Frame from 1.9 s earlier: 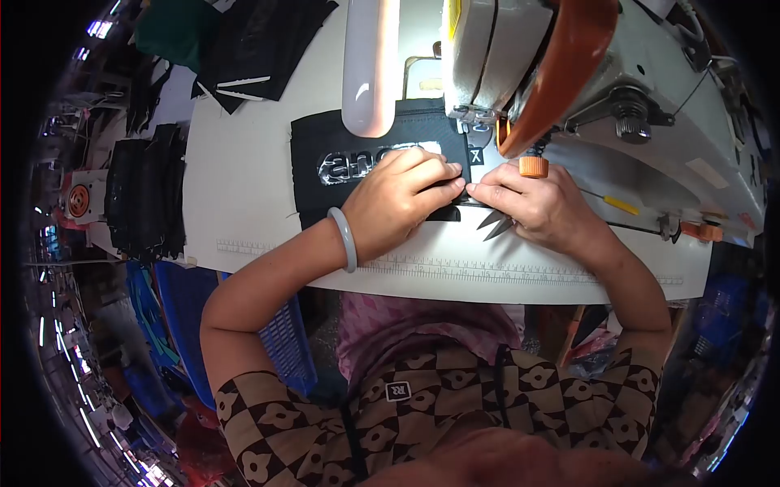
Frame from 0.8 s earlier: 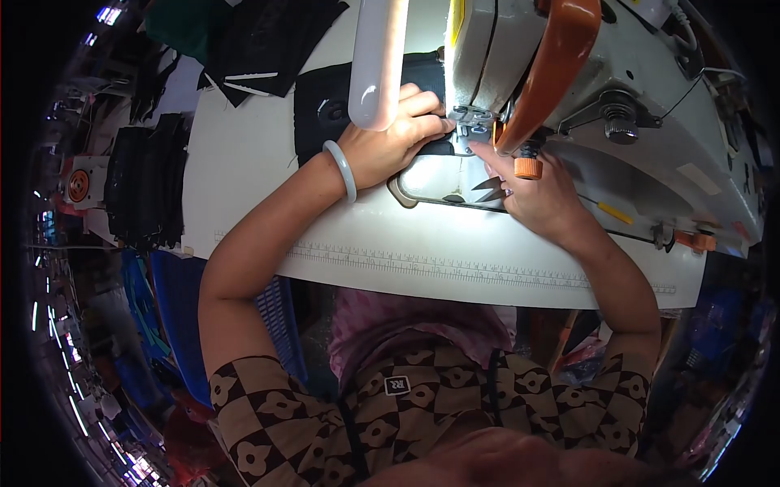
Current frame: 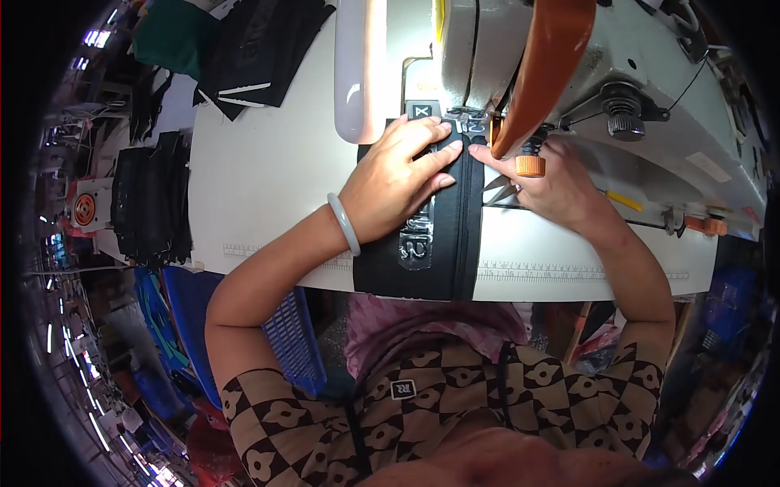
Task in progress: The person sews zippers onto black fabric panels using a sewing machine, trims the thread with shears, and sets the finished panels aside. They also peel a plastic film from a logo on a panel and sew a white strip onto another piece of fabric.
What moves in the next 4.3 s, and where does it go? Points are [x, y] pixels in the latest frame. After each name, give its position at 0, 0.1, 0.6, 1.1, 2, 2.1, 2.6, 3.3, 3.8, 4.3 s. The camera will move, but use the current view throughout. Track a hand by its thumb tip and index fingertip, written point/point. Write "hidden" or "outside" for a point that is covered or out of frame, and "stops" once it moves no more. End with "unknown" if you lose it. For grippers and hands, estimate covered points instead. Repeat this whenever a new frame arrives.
black logo panel: [427, 213] [430, 217] [432, 207] [426, 169] [413, 76] [411, 76] [370, 164] [371, 140] [358, 93] [366, 83]
thread snips: [501, 189] [504, 193] [504, 214] [502, 217] [501, 180] [502, 179] [495, 205] [514, 213] [506, 211] [284, 107]
left hand: [446, 183]/[454, 145] [451, 187]/[457, 150] [449, 174]/[453, 137] [446, 240]/[451, 184] [437, 119]/[440, 79] [438, 117]/[443, 76] [433, 172]/[439, 147] [441, 158]/[441, 127] [436, 115]/[436, 91] [223, 58]/[203, 72]
right hand: [524, 169]/[474, 155] [523, 170]/[473, 159] [511, 187]/[478, 180] [502, 195]/[484, 186] [539, 175]/[482, 134] [537, 173]/[480, 135] [491, 179]/[463, 164] [512, 192]/[496, 179] [501, 198]/[490, 175] [290, 107]/[275, 71]

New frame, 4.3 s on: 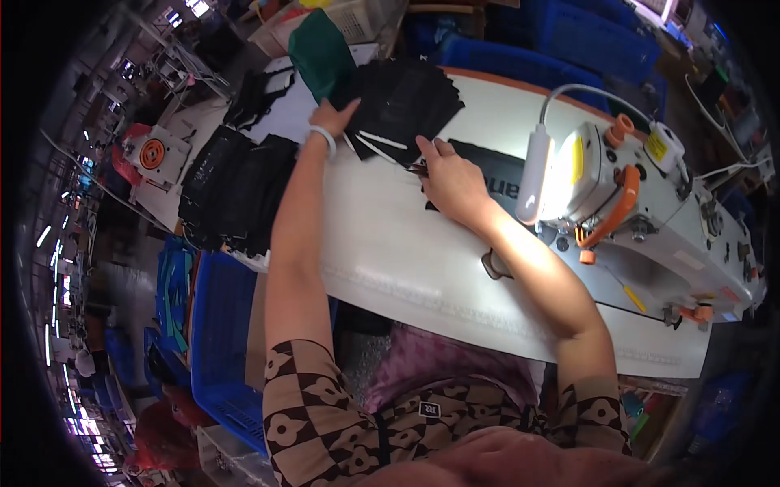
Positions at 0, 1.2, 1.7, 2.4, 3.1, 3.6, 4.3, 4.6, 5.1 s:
black logo panel: [497, 183] [497, 183] [493, 187] [507, 149] stops
black logo panel: hidden hidden hidden hidden hidden [287, 185] [451, 293] [459, 296] [469, 300]
thread snips: [420, 170] hidden hidden hidden [696, 342] [656, 346] [531, 288] [552, 287] [567, 293]
stack of black panels with white strips: [400, 107] [477, 6] hidden hidden hidden hidden hidden hidden hidden
stack of black logo panels: [258, 195] [258, 195] [258, 195] [258, 195] [255, 190] [272, 211] [300, 218] [308, 196] [309, 197]
left hand: [357, 100]/[329, 102] [456, 12]/[429, 11] [500, 176]/[500, 167] [530, 170]/[543, 145] [264, 212]/[256, 184] [290, 228]/[285, 203] [453, 336]/[458, 314] [369, 188]/[363, 157] [286, 239]/[301, 214]
right hand: [425, 173]/[422, 140] [532, 315]/[530, 293] unknown

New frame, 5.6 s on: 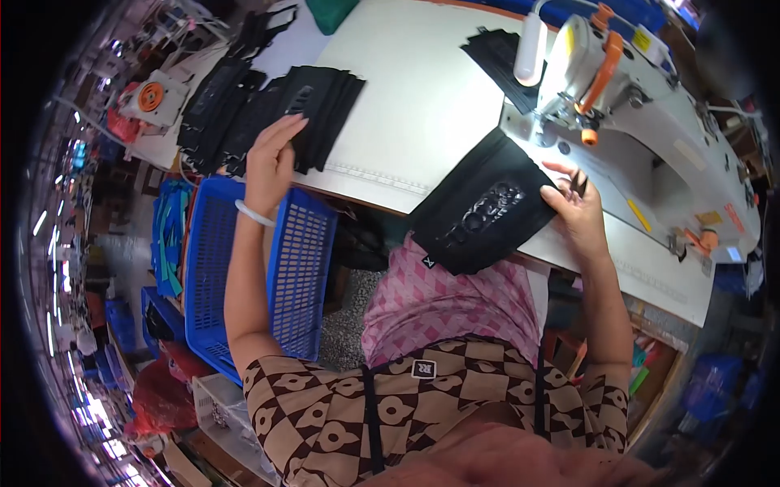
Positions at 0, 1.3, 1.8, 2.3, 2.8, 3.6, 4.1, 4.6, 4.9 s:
black logo panel: [502, 63] [502, 63] [502, 63] [502, 63] [502, 63] [502, 63] [506, 36] [490, 42] [414, 40]
black logo panel: [483, 205] [500, 265] [493, 204] [500, 194] [502, 187] [506, 154] stops
thread snips: [578, 185] [566, 249] [538, 207] [554, 181] [557, 177] [561, 173] hidden hidden hidden
left hand: [279, 153]/[301, 124] [513, 244]/[507, 235] [517, 175]/[525, 152] [519, 183]/[539, 151] [526, 175]/[538, 146] [528, 136]/[526, 117] [516, 64]/[517, 53] [471, 49]/[479, 38] [396, 43]/[402, 30]
right hand: [547, 186]/[548, 161] [536, 247]/[549, 230] [530, 206]/[529, 177] [564, 168]/[548, 150] [572, 167]/[550, 147] [574, 167]/[549, 148] [582, 138]/[585, 128] [593, 121]/[598, 109] [603, 156]/[608, 152]

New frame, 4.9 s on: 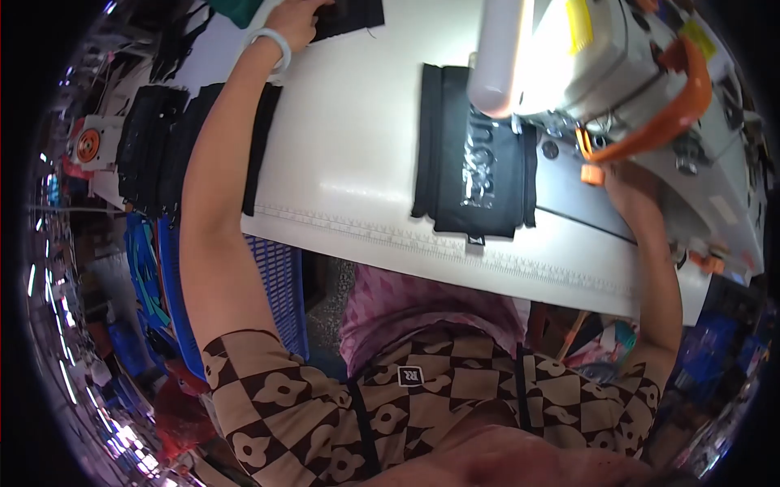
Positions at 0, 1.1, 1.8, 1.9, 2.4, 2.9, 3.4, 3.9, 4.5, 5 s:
black logo panel: [477, 156] [476, 111] [482, 68] [481, 69] [412, 135] [424, 143] [422, 128] [425, 90] [426, 92] [468, 207]
thread snips: hidden [536, 208] [538, 184] [539, 184] [533, 182] [538, 208] [537, 214] [540, 188] [540, 186] [539, 198]
left hand: [323, 20]/[329, 2] [488, 182]/[502, 169] [488, 130]/[498, 123] [488, 131]/[498, 124] [492, 161]/[510, 144] [496, 185]/[516, 165] [488, 176]/[505, 166] [492, 133]/[503, 123] [494, 131]/[504, 121] [497, 174]/[514, 154]
right hand: [601, 154]/[607, 144] [544, 191]/[527, 175] [555, 182]/[526, 137] [553, 181]/[525, 138] [556, 185]/[527, 142] [553, 186]/[523, 165] [549, 194]/[522, 175] [555, 184]/[525, 149] [558, 180]/[529, 147] [564, 180]/[526, 155]

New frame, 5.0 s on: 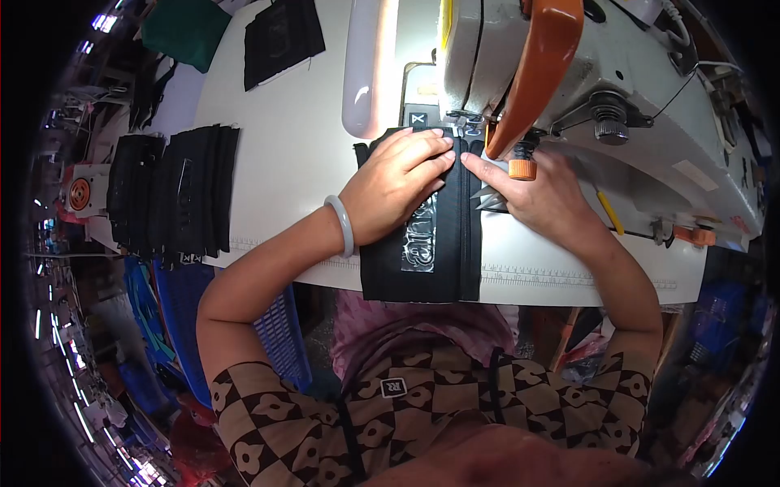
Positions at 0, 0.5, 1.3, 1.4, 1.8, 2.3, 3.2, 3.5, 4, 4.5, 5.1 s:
black logo panel: [424, 219] [426, 215] [423, 126] [422, 111] [418, 76] [403, 88] [370, 166] [371, 131] [372, 91] [388, 70] [387, 59]
thread snips: [490, 200] [489, 212] [493, 220] [491, 205] [493, 186] [493, 189] [491, 213] [488, 204] hidden hidden [684, 266]
left hand: [439, 184]/[453, 160] [437, 197]/[447, 162] [442, 167]/[436, 120] [441, 151]/[440, 103] [439, 127]/[441, 77] [421, 125]/[418, 71] [430, 191]/[449, 158] [433, 154]/[438, 122] [430, 123]/[439, 96] [433, 100]/[439, 87] [213, 178]/[197, 163]
right hand: [516, 177]/[469, 159] [504, 191]/[467, 175] [499, 197]/[472, 184] [504, 187]/[471, 172] [515, 189]/[468, 139] [517, 181]/[463, 147] [484, 193]/[471, 183] [494, 188]/[474, 168] [761, 229]/[761, 207] [746, 227]/[752, 222] [684, 242]/[678, 224]

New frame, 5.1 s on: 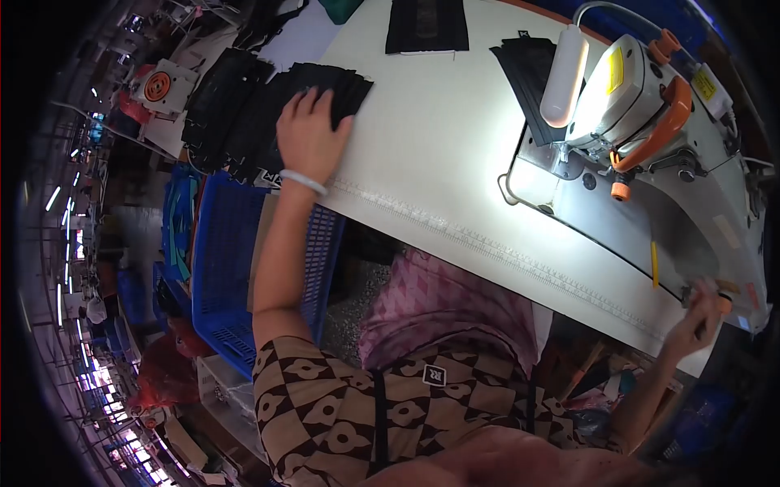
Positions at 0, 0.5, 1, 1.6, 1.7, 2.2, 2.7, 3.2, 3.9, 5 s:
thread snips: [703, 324] [573, 261] [357, 144] [365, 84] [391, 56] [387, 80] [374, 79] [388, 64] [363, 45] hidden
black panel with grey backing: [311, 116] [243, 92] [270, 91] [256, 105] [249, 109] [246, 118] [246, 118] [246, 118] [246, 118] [243, 111]
black logo panel: hidden [311, 96] [338, 97] [334, 93] stops
clear plastic film: hidden hidden hidden [315, 84] [333, 70] [347, 90] [338, 80] [338, 92] [347, 85] hidden
left hand: [338, 112]/[328, 93] [252, 121]/[249, 113] [262, 120]/[265, 114] [213, 125]/[217, 122] [214, 124]/[206, 123] [343, 106]/[351, 106] [332, 100]/[341, 111] [324, 123]/[331, 131] [339, 119]/[340, 126] [294, 122]/[275, 87]
right hand: [708, 303]/[706, 288] [549, 235]/[536, 231] [349, 153]/[342, 125] [341, 87]/[341, 74] [360, 74]/[360, 69] [348, 86]/[347, 71] [337, 89]/[336, 57] [353, 71]/[355, 62] [349, 56]/[356, 55] [347, 75]/[346, 54]

